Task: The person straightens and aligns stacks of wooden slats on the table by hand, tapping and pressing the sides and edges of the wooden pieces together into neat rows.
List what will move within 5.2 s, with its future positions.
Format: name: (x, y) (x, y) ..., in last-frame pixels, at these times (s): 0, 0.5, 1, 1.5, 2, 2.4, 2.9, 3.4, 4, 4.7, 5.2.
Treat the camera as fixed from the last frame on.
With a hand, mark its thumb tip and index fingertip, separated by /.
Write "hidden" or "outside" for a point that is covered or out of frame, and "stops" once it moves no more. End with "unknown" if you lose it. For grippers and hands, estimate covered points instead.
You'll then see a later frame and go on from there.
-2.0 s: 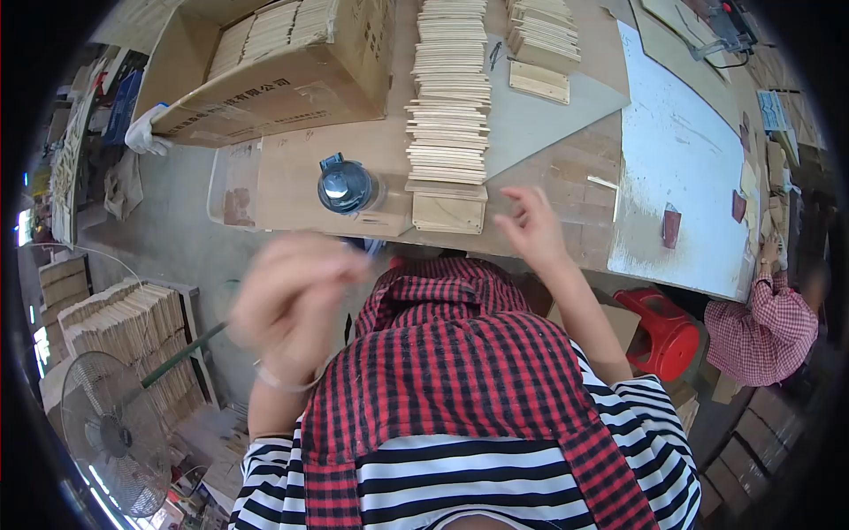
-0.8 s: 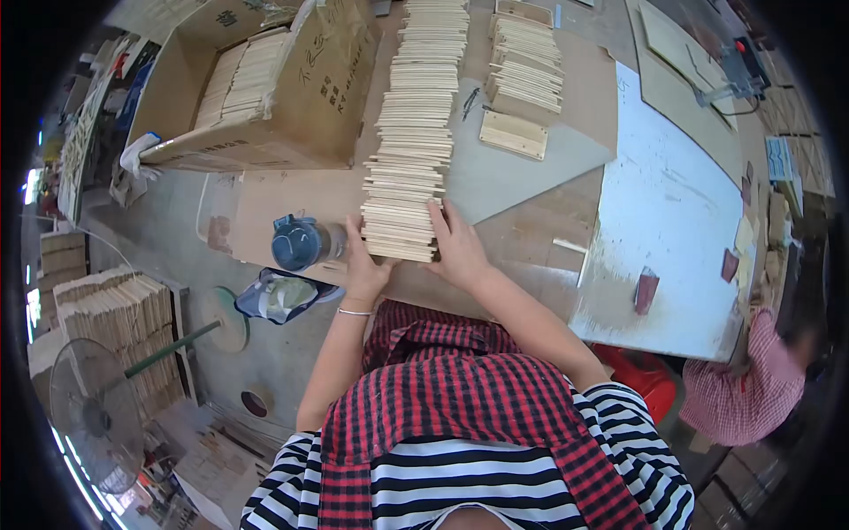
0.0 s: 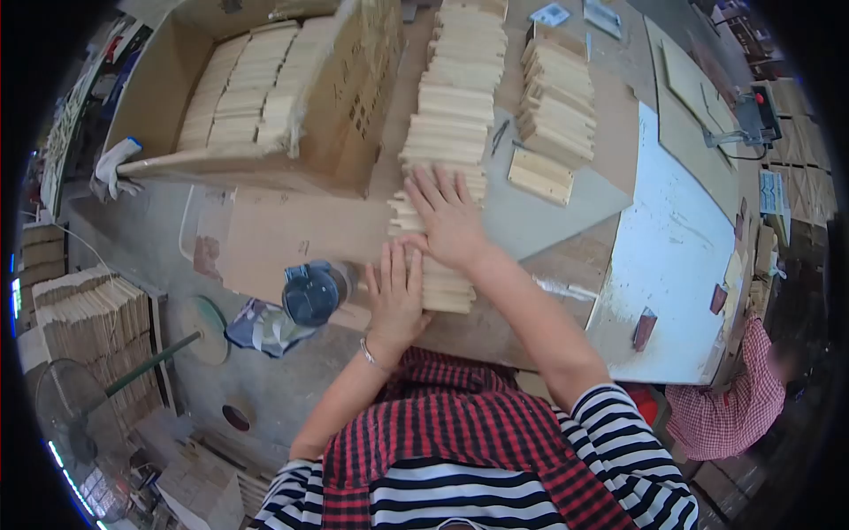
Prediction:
long row of wooden slats: (446, 159) (455, 158) (452, 213) (440, 221) (440, 218) (441, 217) (444, 212) (446, 208) (448, 206) (451, 203) (451, 200)
left hand: (427, 304)/(414, 249) (438, 306)/(416, 246) (411, 314)/(408, 287) (417, 317)/(418, 304) (418, 317)/(421, 302) (417, 319)/(422, 303) (419, 316)/(425, 297) (421, 313)/(427, 290) (421, 315)/(427, 291) (420, 315)/(427, 285) (423, 312)/(430, 277)
right hand: (402, 242)/(414, 186) (427, 192)/(440, 147) (473, 295)/(471, 288) (454, 293)/(451, 288) (451, 294)/(453, 285) (450, 294)/(453, 286) (453, 290)/(454, 284) (453, 290)/(454, 284) (457, 284)/(455, 278) stops

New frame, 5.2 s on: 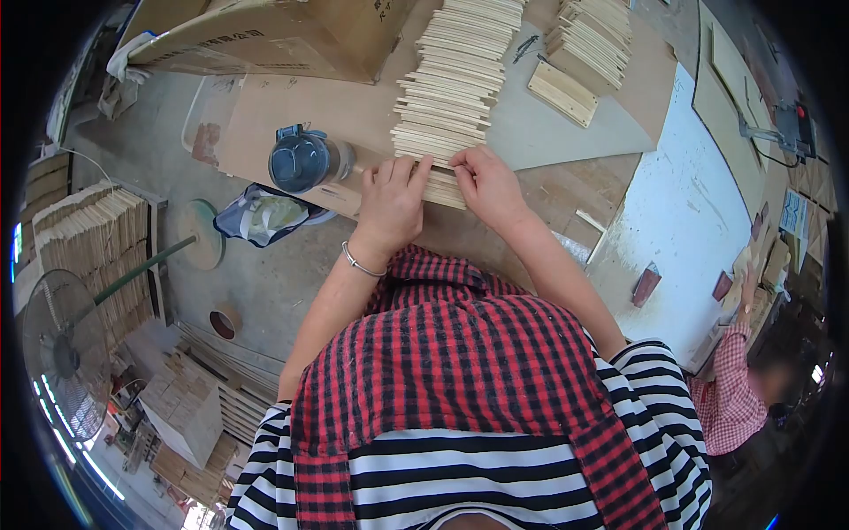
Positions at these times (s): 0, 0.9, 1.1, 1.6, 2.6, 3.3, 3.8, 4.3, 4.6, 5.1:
left hand: (417, 198)/(429, 160) (415, 194)/(429, 155) (416, 193)/(432, 153) (415, 195)/(433, 147) (416, 190)/(439, 134) (417, 186)/(437, 135) (415, 187)/(439, 136) (426, 203)/(445, 131) stops
right hand: (460, 170)/(457, 165) (462, 163)/(457, 158) (462, 163)/(458, 157) (463, 162)/(457, 157) (468, 157)/(462, 150) (486, 145)/(483, 133) (485, 149)/(485, 136) (483, 144)/(483, 134) (483, 145)/(483, 133) (488, 137)/(491, 123)

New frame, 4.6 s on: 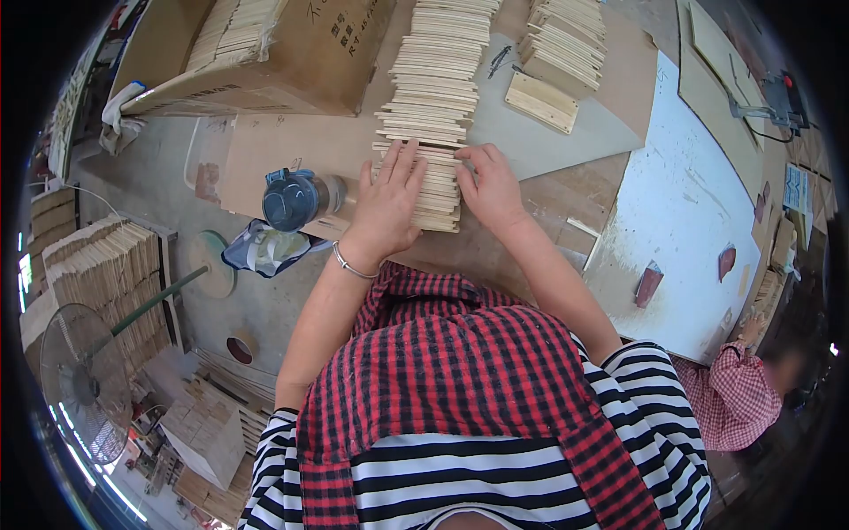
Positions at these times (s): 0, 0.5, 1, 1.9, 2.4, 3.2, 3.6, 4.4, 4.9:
left hand: (413, 227)/(424, 157) (412, 229)/(424, 160) (426, 237)/(425, 157) (448, 198)/(435, 142) (451, 194)/(438, 138) (451, 193)/(436, 134) (452, 194)/(442, 131) (455, 184)/(440, 121) (458, 178)/(442, 117)
right hand: (461, 167)/(461, 155) (466, 159)/(467, 145) (463, 157)/(463, 145) (470, 155)/(471, 142) (471, 155)/(471, 142) (465, 149)/(466, 135) (467, 147)/(469, 132) (470, 143)/(473, 128) (467, 136)/(469, 120)

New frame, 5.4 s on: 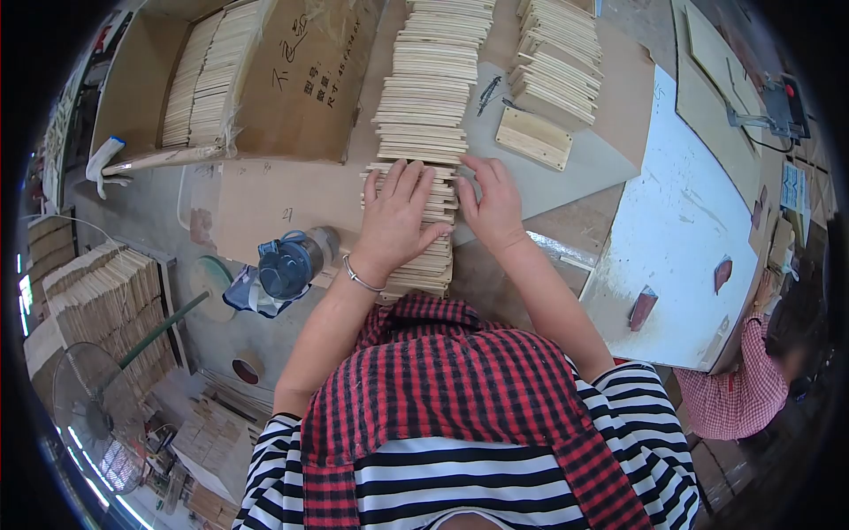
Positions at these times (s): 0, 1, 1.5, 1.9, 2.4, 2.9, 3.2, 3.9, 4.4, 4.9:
left hand: (446, 230)/(429, 170) (454, 224)/(436, 162) (458, 220)/(437, 160) (457, 219)/(441, 157) (457, 214)/(441, 153) (458, 213)/(441, 153) (463, 204)/(443, 143) (469, 197)/(443, 136) (462, 196)/(443, 134) (463, 174)/(449, 117)
right hand: (463, 180)/(465, 159) (464, 180)/(470, 148) (460, 189)/(467, 154) (473, 169)/(476, 145) (470, 171)/(469, 151) (472, 163)/(472, 142) (471, 163)/(471, 143) (467, 140)/(466, 129) stops

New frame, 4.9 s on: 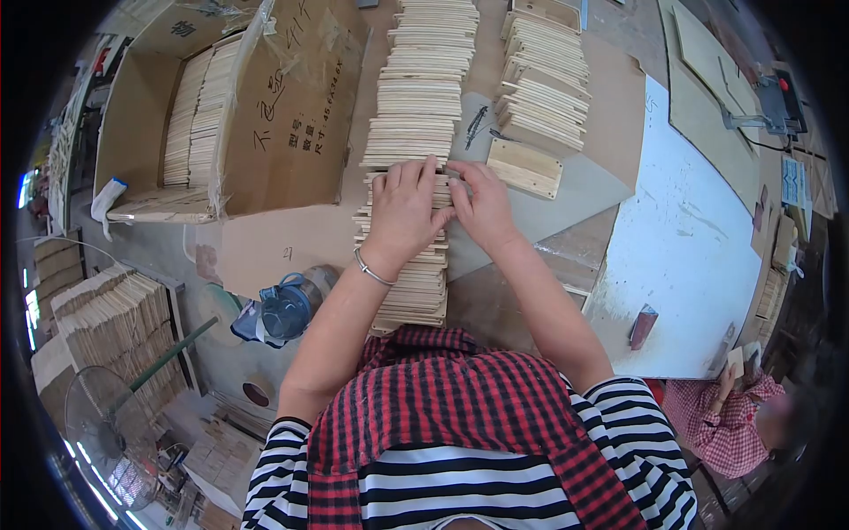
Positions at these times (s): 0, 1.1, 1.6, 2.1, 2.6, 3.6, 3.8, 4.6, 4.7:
long row of wooden slats: (406, 166) (409, 161) (412, 158) (412, 154) stops
left hand: (450, 213)/(433, 158) (450, 215)/(431, 164) (451, 213)/(432, 162) (452, 206)/(437, 152) (453, 206)/(437, 153) (453, 206)/(438, 153) (453, 204)/(440, 148) (455, 196)/(441, 140) (455, 195)/(440, 141)
right hand: (452, 182)/(450, 167) (453, 183)/(451, 160) (456, 172)/(455, 148) (457, 177)/(456, 151) (456, 166)/(454, 145) (457, 164)/(457, 134) (458, 166)/(456, 137) (458, 150)/(459, 131) (460, 149)/(461, 129)

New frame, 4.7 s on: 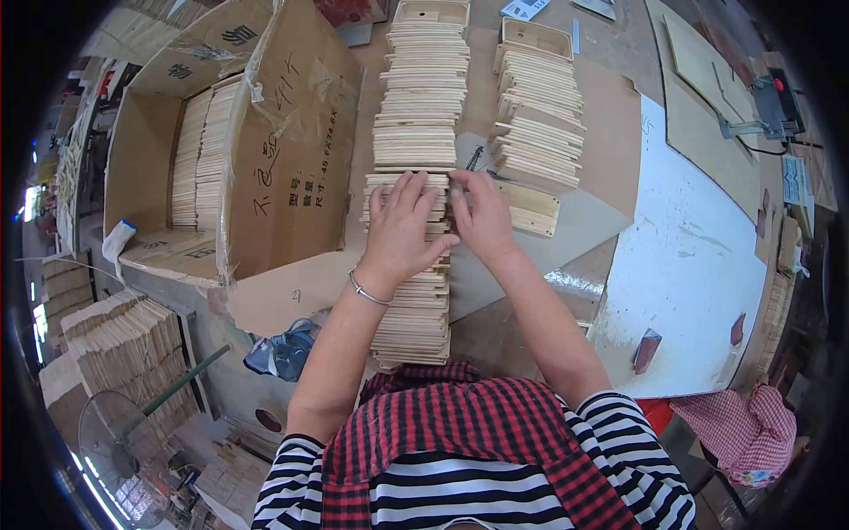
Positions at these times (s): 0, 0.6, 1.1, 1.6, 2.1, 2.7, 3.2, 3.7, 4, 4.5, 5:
left hand: (451, 243)/(434, 190) (454, 237)/(435, 185) (458, 218)/(434, 165) (454, 219)/(434, 167) (454, 217)/(436, 165) (455, 215)/(440, 162) (453, 212)/(441, 162) (453, 212)/(441, 162) (454, 210)/(440, 162) (453, 209)/(441, 165) (449, 204)/(435, 147)
right hand: (453, 195)/(454, 175) (459, 189)/(458, 172) (462, 186)/(460, 169) (460, 182)/(458, 162) (461, 181)/(459, 165) (461, 174)/(460, 155) (463, 173)/(460, 155) (458, 168)/(457, 147) (461, 167)/(460, 150) (460, 161)/(460, 139) (457, 159)/(457, 138)

